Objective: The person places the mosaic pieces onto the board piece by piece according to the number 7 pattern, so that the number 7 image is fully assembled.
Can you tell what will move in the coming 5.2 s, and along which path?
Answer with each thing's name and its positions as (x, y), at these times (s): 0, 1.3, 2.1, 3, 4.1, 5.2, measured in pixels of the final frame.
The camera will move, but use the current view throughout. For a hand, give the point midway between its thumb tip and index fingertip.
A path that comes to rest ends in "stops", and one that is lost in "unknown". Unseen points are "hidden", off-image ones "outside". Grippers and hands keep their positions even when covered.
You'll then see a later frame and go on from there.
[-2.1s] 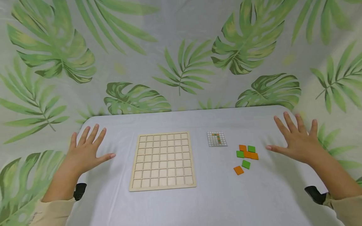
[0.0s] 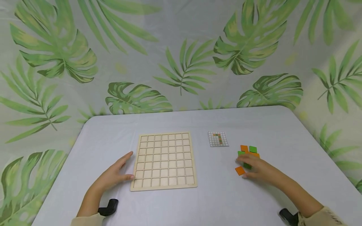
orange square tile: (240, 171) (195, 144) (162, 139) (159, 143) stops
green square tile: (247, 166) (247, 166) (247, 166) (247, 166) (247, 166) (231, 151)
right hand: (241, 168) (198, 145) (164, 139) (162, 139) (237, 157) (233, 152)

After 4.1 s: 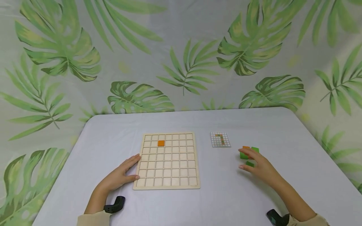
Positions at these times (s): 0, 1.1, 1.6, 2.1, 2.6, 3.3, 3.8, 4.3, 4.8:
green square tile: (249, 164) (234, 152) (194, 134) (171, 136) (169, 143) stops
right hand: (240, 158) (236, 152) (197, 134) (175, 134) (171, 142) (180, 132) (216, 137) (244, 150) (252, 156)

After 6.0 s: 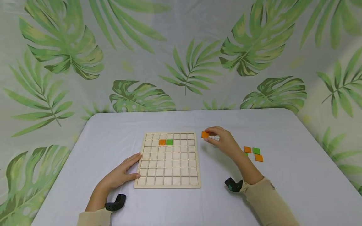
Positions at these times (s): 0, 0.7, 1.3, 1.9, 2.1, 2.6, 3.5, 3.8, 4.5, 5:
orange square tile: (205, 135) (178, 141) stops
green square tile: (246, 154) (246, 154) (246, 154) (245, 155) (245, 155) (244, 155) (236, 151) (218, 142) (183, 143) (177, 148)
right hand: (207, 136) (179, 140) (180, 139) (213, 134) (229, 141) (243, 154) (236, 151) (218, 142) (186, 143) (179, 149)

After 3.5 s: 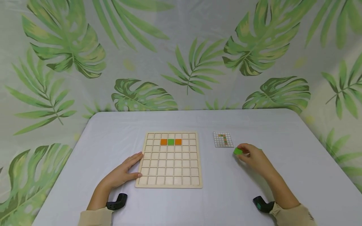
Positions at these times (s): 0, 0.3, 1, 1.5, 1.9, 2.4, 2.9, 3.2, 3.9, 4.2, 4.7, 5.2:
green square tile: (238, 151) (220, 142) (184, 143) (179, 148) stops
orange square tile: (263, 160) (263, 160) (263, 160) (263, 160) (263, 160) (263, 160) (263, 160) (263, 160) (264, 162) (259, 160) (227, 147) (193, 151)
right hand: (239, 151) (220, 142) (187, 143) (181, 148) (180, 148) (190, 142) (232, 143) (251, 153) (264, 162) (259, 160) (229, 148) (196, 152)

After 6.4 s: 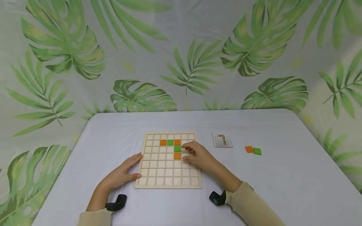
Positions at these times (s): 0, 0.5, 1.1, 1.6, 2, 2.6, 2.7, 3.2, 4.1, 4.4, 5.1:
green square tile: (257, 151) (257, 151) (257, 151) (257, 150) (237, 144) (193, 154) (189, 156) (178, 163) stops
right hand: (185, 152) (222, 143) (256, 149) (258, 149) (239, 145) (195, 154) (190, 156) (179, 163) (203, 149) (226, 144) (250, 148)

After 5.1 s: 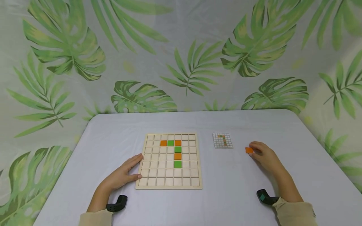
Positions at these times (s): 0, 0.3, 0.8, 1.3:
orange square tile: (249, 150) (248, 150) (225, 147) (191, 164)
right hand: (251, 149) (249, 150) (228, 149) (196, 163)

